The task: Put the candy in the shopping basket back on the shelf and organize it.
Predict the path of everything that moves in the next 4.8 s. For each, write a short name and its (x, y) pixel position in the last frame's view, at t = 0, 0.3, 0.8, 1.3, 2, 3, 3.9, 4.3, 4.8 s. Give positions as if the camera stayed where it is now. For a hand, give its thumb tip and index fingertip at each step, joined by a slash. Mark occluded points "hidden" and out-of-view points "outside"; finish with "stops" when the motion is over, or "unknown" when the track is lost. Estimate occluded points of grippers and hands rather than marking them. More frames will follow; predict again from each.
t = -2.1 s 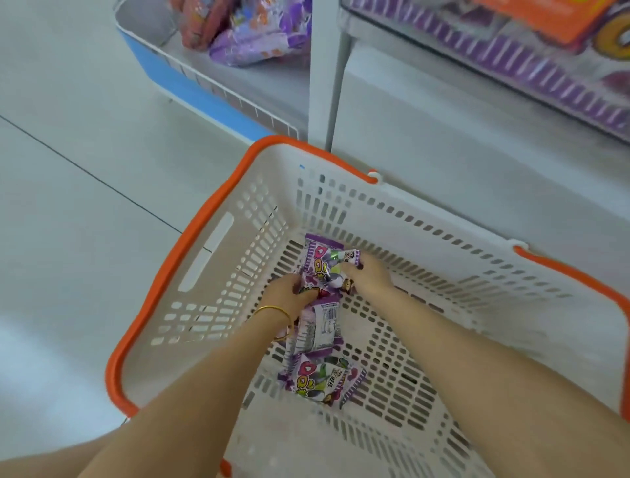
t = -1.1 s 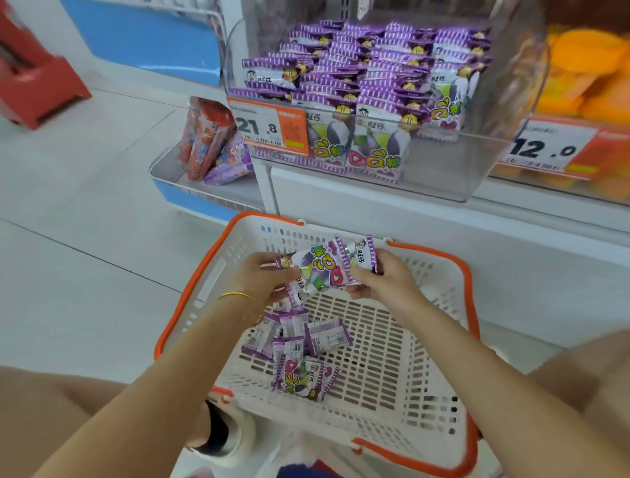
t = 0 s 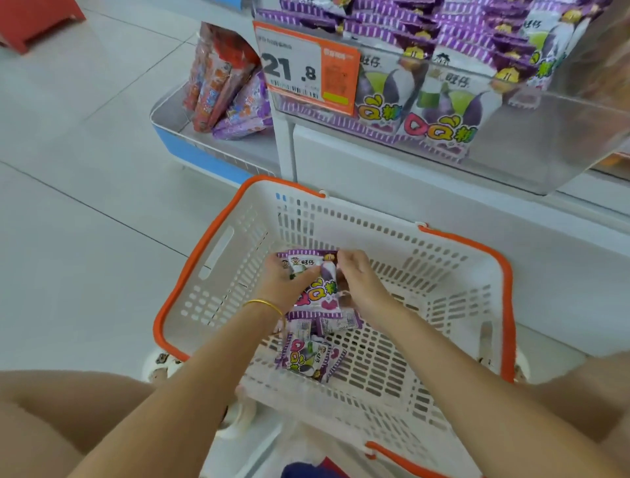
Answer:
purple QQ candy packet: (309, 284) (269, 286) (288, 297) (282, 282) (280, 272) (303, 282) (285, 260) (339, 227) (367, 245)
purple QQ candy packet: (314, 284) (273, 288) (291, 297) hidden hidden hidden hidden hidden hidden
purple QQ candy packet: (340, 321) (328, 316) (359, 309) (300, 271) (293, 264) (319, 284) (304, 259) (365, 233) (389, 255)
purple QQ candy packet: hidden hidden hidden hidden hidden hidden (368, 277) (468, 256) (410, 232)
left hand: (321, 264)/(289, 260) (276, 270)/(261, 284) (284, 279)/(272, 285) (275, 251)/(272, 270) (272, 245)/(267, 249) (328, 259)/(304, 255) (308, 254)/(282, 241) (372, 215)/(330, 188) (397, 167)/(365, 190)
right hand: (337, 251)/(336, 256) (339, 322)/(332, 293) (348, 312)/(364, 289) (325, 291)/(319, 284) (304, 259)/(321, 249) (309, 253)/(318, 252) (357, 277)/(365, 271) (436, 224)/(464, 228) (395, 198)/(413, 203)

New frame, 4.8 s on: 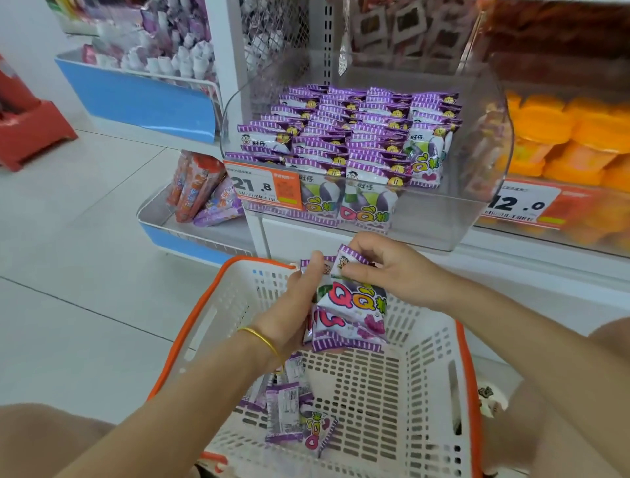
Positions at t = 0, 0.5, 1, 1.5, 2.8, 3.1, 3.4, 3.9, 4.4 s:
purple QQ candy packet: (325, 307) (329, 286) (443, 114) (438, 143) hidden hidden hidden hidden hidden
purple QQ candy packet: (337, 313) (344, 292) (449, 128) (441, 148) hidden hidden hidden hidden hidden
purple QQ candy packet: (352, 294) (363, 297) (469, 135) (447, 147) (428, 184) (428, 184) (428, 184) (428, 180) (427, 169)
left hand: (330, 250)/(321, 262) (356, 296)/(330, 245) (450, 135)/(436, 69) (413, 144)/(389, 101) (428, 177)/(425, 125) (422, 138)/(402, 106) (397, 145)/(382, 136) (391, 150)/(372, 150) (390, 145)/(373, 140)
right hand: (337, 270)/(353, 270) (351, 291)/(326, 235) (452, 128)/(456, 49) (432, 143)/(431, 108) (458, 102)/(456, 102) (465, 102)/(461, 108) (405, 122)/(433, 129) (416, 198)/(417, 136) (412, 167)/(434, 107)

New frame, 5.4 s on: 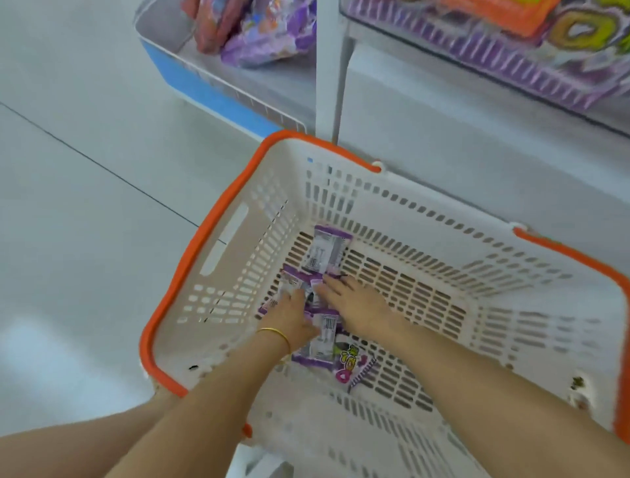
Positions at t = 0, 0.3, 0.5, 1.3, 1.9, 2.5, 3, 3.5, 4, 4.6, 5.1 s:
purple QQ candy packet: (320, 340) (334, 334) (327, 323) (356, 322) (369, 332) (350, 313) (282, 289) (286, 287) (296, 293) (303, 291) (281, 288)
purple QQ candy packet: (310, 293) (357, 299) (383, 292) (410, 317) (423, 316) (366, 319) (289, 289) (291, 287) (303, 291) (311, 288) (286, 288)
purple QQ candy packet: (327, 250) (327, 250) (327, 250) (327, 250) (327, 250) (327, 250) (321, 247) (354, 273) (329, 296) (322, 287) (290, 288)
left hand: (318, 326)/(301, 289) (344, 354)/(317, 307) (336, 335)/(317, 308) (364, 307)/(365, 306) (358, 310)/(366, 283) (372, 287)/(343, 286) (276, 267)/(265, 269) (275, 266)/(264, 272) (291, 272)/(285, 274) (324, 259)/(299, 264) (293, 264)/(270, 264)
right hand: (345, 316)/(318, 279) (366, 322)/(349, 283) (381, 301)/(376, 280) (419, 313)/(411, 296) (424, 297)/(418, 283) (371, 283)/(376, 276) (329, 273)/(302, 247) (351, 268)/(357, 254) (333, 280)/(325, 280) (331, 276)/(336, 276) (342, 361)/(354, 353)

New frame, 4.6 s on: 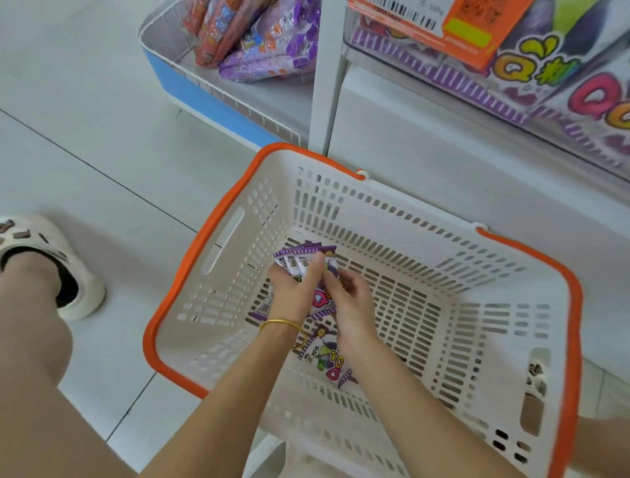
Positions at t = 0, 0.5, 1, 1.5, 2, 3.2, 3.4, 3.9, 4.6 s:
purple QQ candy packet: (328, 355) (327, 357) (325, 281) (285, 275) (283, 270) outside outside hidden hidden
purple QQ candy packet: (298, 281) (277, 281) (284, 287) (269, 280) (267, 273) (625, 211) outside hidden hidden
purple QQ candy packet: (304, 281) (280, 282) (288, 287) (275, 278) (273, 272) outside outside hidden hidden
purple QQ candy packet: (313, 281) (282, 282) (292, 288) (280, 277) (277, 271) outside outside outside hidden
purple QQ candy packet: (264, 309) (264, 309) (264, 309) (264, 309) (297, 315) hidden hidden outside hidden
left hand: (317, 253)/(292, 259) (287, 259)/(264, 260) (301, 270)/(274, 270) (297, 257)/(270, 260) (294, 254)/(271, 256) outside/(566, 73) unknown
right hand: (322, 269)/(327, 270) (329, 356)/(340, 349) (326, 281)/(319, 276) (310, 279)/(304, 264) (301, 315)/(296, 282) outside outside outside unknown

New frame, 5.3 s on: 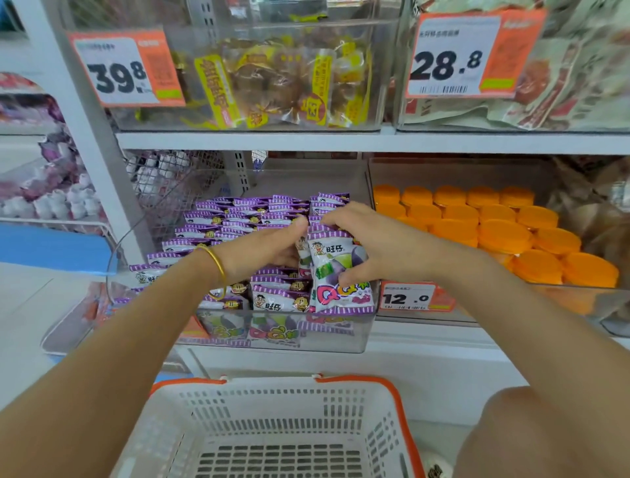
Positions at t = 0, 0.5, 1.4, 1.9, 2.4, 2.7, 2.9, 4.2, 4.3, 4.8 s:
purple QQ candy packet: (341, 274) (341, 279) (339, 294) (330, 307) (330, 313) stops
left hand: (326, 223)/(321, 247) (308, 284)/(307, 263) (312, 286)/(309, 282) (316, 261)/(326, 255) (320, 276)/(319, 266) (314, 279)/(318, 278) (323, 273)/(318, 267) (334, 216)/(334, 191) (335, 218)/(331, 198) (339, 212)/(331, 188)
right hand: (331, 283)/(314, 217) (335, 288)/(353, 253) (333, 290)/(341, 253) (323, 282)/(337, 267) (330, 284)/(331, 274) (339, 284)/(337, 283) (345, 279)/(347, 281) (358, 285)/(351, 269) (360, 283)/(353, 267) (358, 276)/(353, 267)

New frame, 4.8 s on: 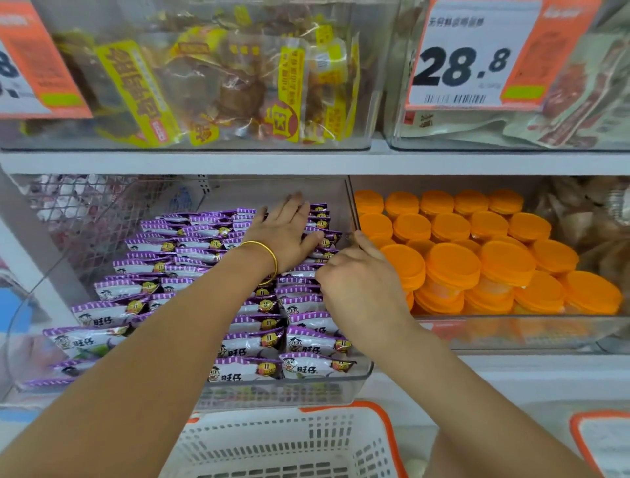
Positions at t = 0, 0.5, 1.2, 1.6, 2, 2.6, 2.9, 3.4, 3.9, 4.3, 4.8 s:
left hand: (318, 230)/(307, 199) (317, 234)/(322, 213) (305, 231)/(302, 207) (315, 251)/(325, 235) (310, 262)/(313, 238) (309, 264)/(313, 242) (306, 256)/(311, 235) (311, 266)/(310, 230) (300, 339)/(294, 323) (283, 324)/(285, 329) (255, 313)/(256, 276)
right hand: (344, 310)/(338, 304) (343, 309)/(336, 306) (342, 306)/(336, 305) (345, 312)/(336, 305) (343, 307)/(336, 305) (342, 287)/(333, 284) (357, 281)/(339, 270) (353, 283)/(341, 274) (325, 298)/(328, 304) (310, 318)/(308, 313) (314, 316)/(316, 318)

